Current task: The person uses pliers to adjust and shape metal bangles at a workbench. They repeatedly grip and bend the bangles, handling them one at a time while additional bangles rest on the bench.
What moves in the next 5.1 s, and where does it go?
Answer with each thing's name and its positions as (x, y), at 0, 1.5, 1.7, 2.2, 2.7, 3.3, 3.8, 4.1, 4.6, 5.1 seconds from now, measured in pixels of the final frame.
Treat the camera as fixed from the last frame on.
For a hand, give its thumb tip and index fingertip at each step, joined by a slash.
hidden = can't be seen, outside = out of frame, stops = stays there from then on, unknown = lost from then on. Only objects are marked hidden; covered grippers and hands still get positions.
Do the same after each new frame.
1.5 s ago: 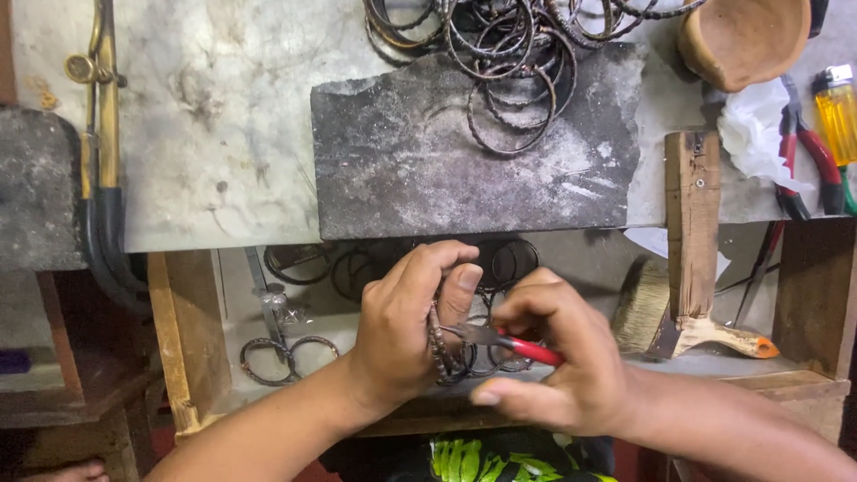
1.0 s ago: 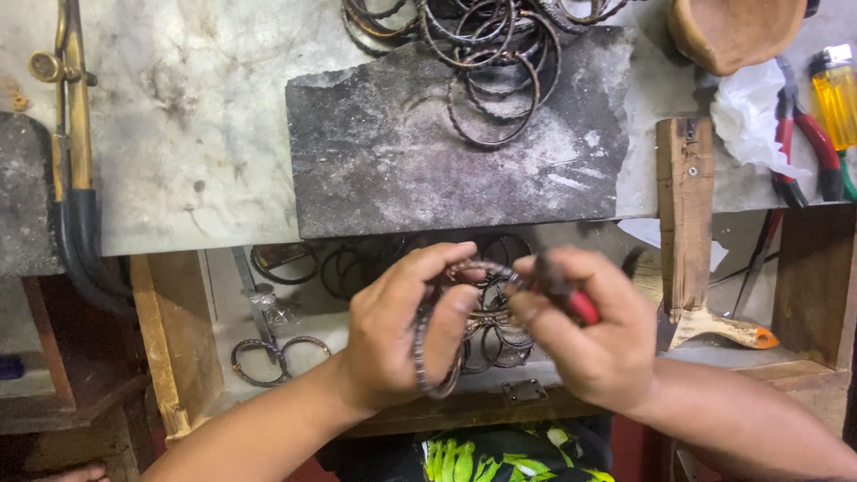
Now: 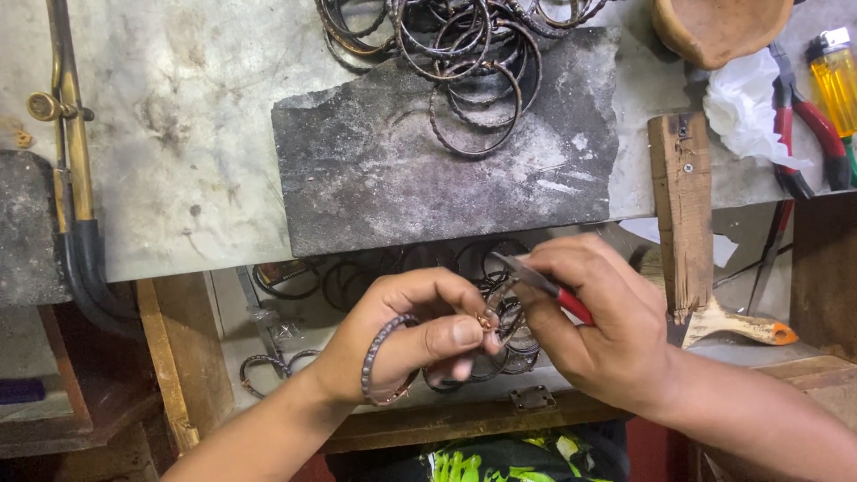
red-handled round-nose pliers: (556, 291) (544, 323) (534, 306) (539, 320) (541, 323) (536, 314) (533, 315) (527, 315) (527, 320) (532, 303)
ridged dark metal bangle: (509, 311) (479, 274) (461, 257) (455, 267) (458, 269) (462, 268) (462, 269) (442, 260) (472, 282) (482, 309)
ridged dark metal bangle: (390, 359) (382, 367) (382, 368) (385, 375) (388, 373) (379, 375) (379, 371) (387, 372) (385, 394) (349, 350)
left hand: (476, 327)/(480, 322) (445, 319)/(455, 308) (440, 313)/(449, 296) (446, 322)/(446, 306) (450, 321)/(450, 301) (436, 315)/(444, 302) (440, 316)/(439, 301) (438, 313)/(432, 299) (434, 322)/(441, 312) (442, 314)/(448, 315)
right hand: (523, 294)/(534, 260) (525, 352)/(560, 321) (524, 328)/(561, 321) (527, 339)/(564, 333) (526, 338)/(568, 339) (525, 338)/(559, 329) (524, 331)/(564, 333) (517, 336)/(557, 339) (517, 341)/(546, 331) (520, 319)/(568, 310)

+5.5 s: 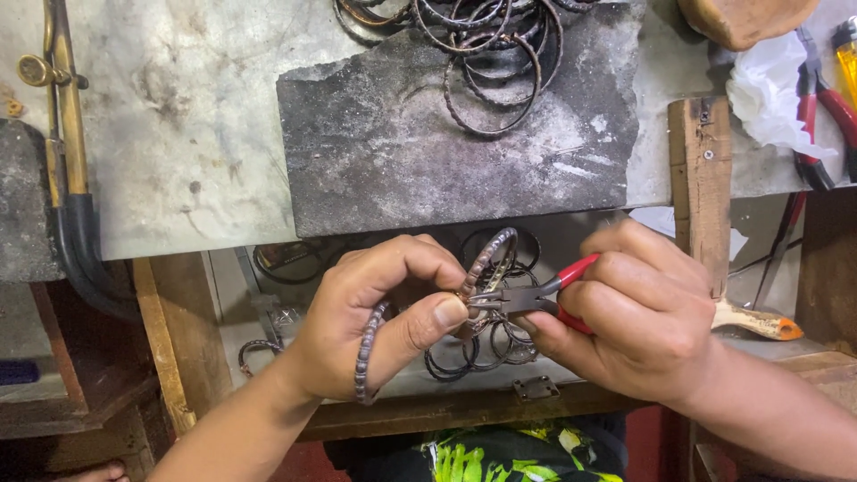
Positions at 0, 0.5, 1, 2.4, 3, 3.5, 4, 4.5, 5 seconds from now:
red-handled round-nose pliers: (546, 297) (543, 294) (549, 310) (545, 299) (574, 267) (545, 285) (515, 303) (546, 280) (537, 291)
ridged dark metal bangle: (487, 272) (485, 283) (488, 292) (491, 290) (513, 327) (534, 369) (559, 368) (519, 338) (527, 377)
ridged dark metal bangle: (374, 353) (373, 352) (384, 378) (381, 357) (378, 353) (421, 384) (432, 394) (407, 368) (432, 379)
left hand: (457, 305)/(458, 294) (451, 298)/(453, 302) (460, 321)/(461, 320) (453, 294)/(462, 301) (467, 313)/(478, 320) (488, 340)/(501, 328) (501, 361)/(516, 330) (500, 334)/(500, 335) (500, 348)/(503, 322)
right hand: (524, 314)/(575, 307) (531, 303)/(579, 306) (534, 321)/(577, 317) (529, 305)/(574, 312) (530, 322)/(553, 277) (526, 318)/(543, 319) (525, 332)/(525, 341) (524, 326)/(547, 304) (521, 328)/(541, 334)

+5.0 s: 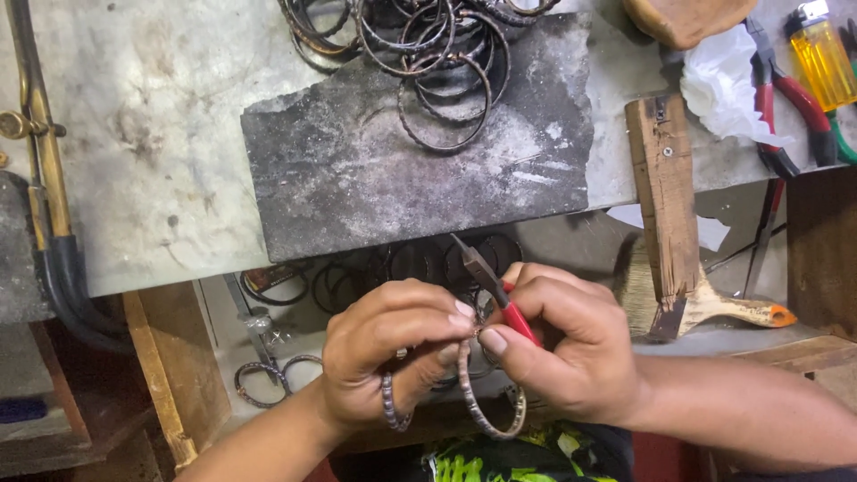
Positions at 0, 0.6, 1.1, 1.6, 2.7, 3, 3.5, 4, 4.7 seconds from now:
red-handled round-nose pliers: (501, 296) (550, 321) (522, 312) (515, 313) (506, 315) (506, 317) (507, 315) (509, 318) (515, 329)
ridged dark metal bangle: (491, 382) (399, 346) (399, 342) (404, 349) (392, 337) (398, 335) (397, 334) stops
ridged dark metal bangle: (396, 390) (364, 388) (362, 379) (356, 372) (337, 366) (340, 363) (341, 364) (341, 367) (342, 372)
left hand: (462, 355)/(463, 329) (428, 321)/(450, 291) (420, 304)/(443, 299) (428, 315)/(446, 308) (422, 314)/(440, 319) (425, 316)/(438, 326) (426, 315)/(439, 327) (429, 317)/(442, 327) (422, 311)/(440, 303)
right hand: (486, 334)/(508, 338) (548, 364)/(563, 333) (516, 342)/(539, 322) (513, 341)/(532, 321) (502, 334)/(533, 322) (496, 333)/(534, 323) (489, 330)/(536, 326) (495, 336)/(529, 325) (512, 357)/(531, 341)

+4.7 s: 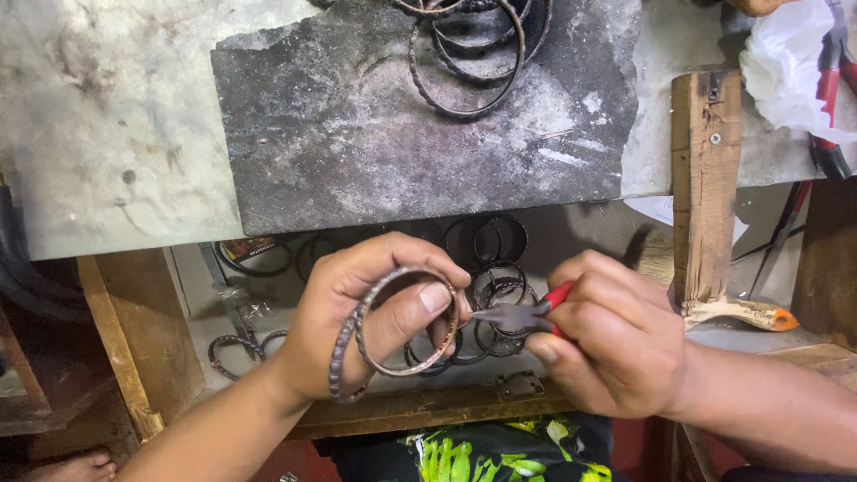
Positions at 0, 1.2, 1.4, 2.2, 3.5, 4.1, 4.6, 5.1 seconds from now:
red-handled round-nose pliers: (541, 317) (532, 319) (533, 316) (532, 320) (535, 308) (560, 348) (546, 320) (545, 321)
ridged dark metal bangle: (407, 320) (415, 335) (413, 333) (414, 335) (415, 333) (429, 342) (437, 352) (442, 353)
ridged dark metal bangle: (351, 356) (361, 367) (360, 366) (361, 367) (382, 370) (391, 370) (398, 377) (404, 376)
left hand: (444, 293)/(462, 285) (447, 302)/(465, 295) (446, 300)/(464, 293) (449, 303)/(467, 296) (434, 295)/(454, 279) (448, 300)/(465, 288) (452, 307)/(459, 289) (454, 306)/(460, 287)
right hand: (538, 349)/(555, 330) (522, 341)/(550, 326) (525, 339)/(551, 325) (523, 342)/(549, 327) (528, 345)/(545, 320) (553, 392)/(559, 349) (540, 356)/(562, 334) (539, 354)/(565, 339)

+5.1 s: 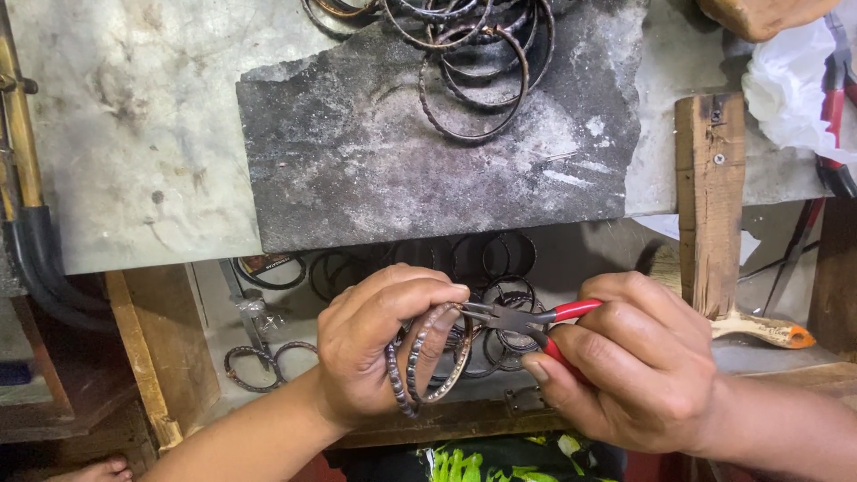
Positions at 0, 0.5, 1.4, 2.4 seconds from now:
red-handled round-nose pliers: (541, 324) (544, 328) (545, 307) (544, 316)
ridged dark metal bangle: (439, 353) (452, 355) (437, 328) (441, 350)
left hand: (451, 308)/(457, 290) (457, 317)/(460, 291) (456, 305)/(463, 278) (464, 315)/(479, 306)
right hand: (534, 356)/(562, 342) (538, 357)/(577, 356) (542, 340)/(570, 324) (536, 330)/(582, 337)

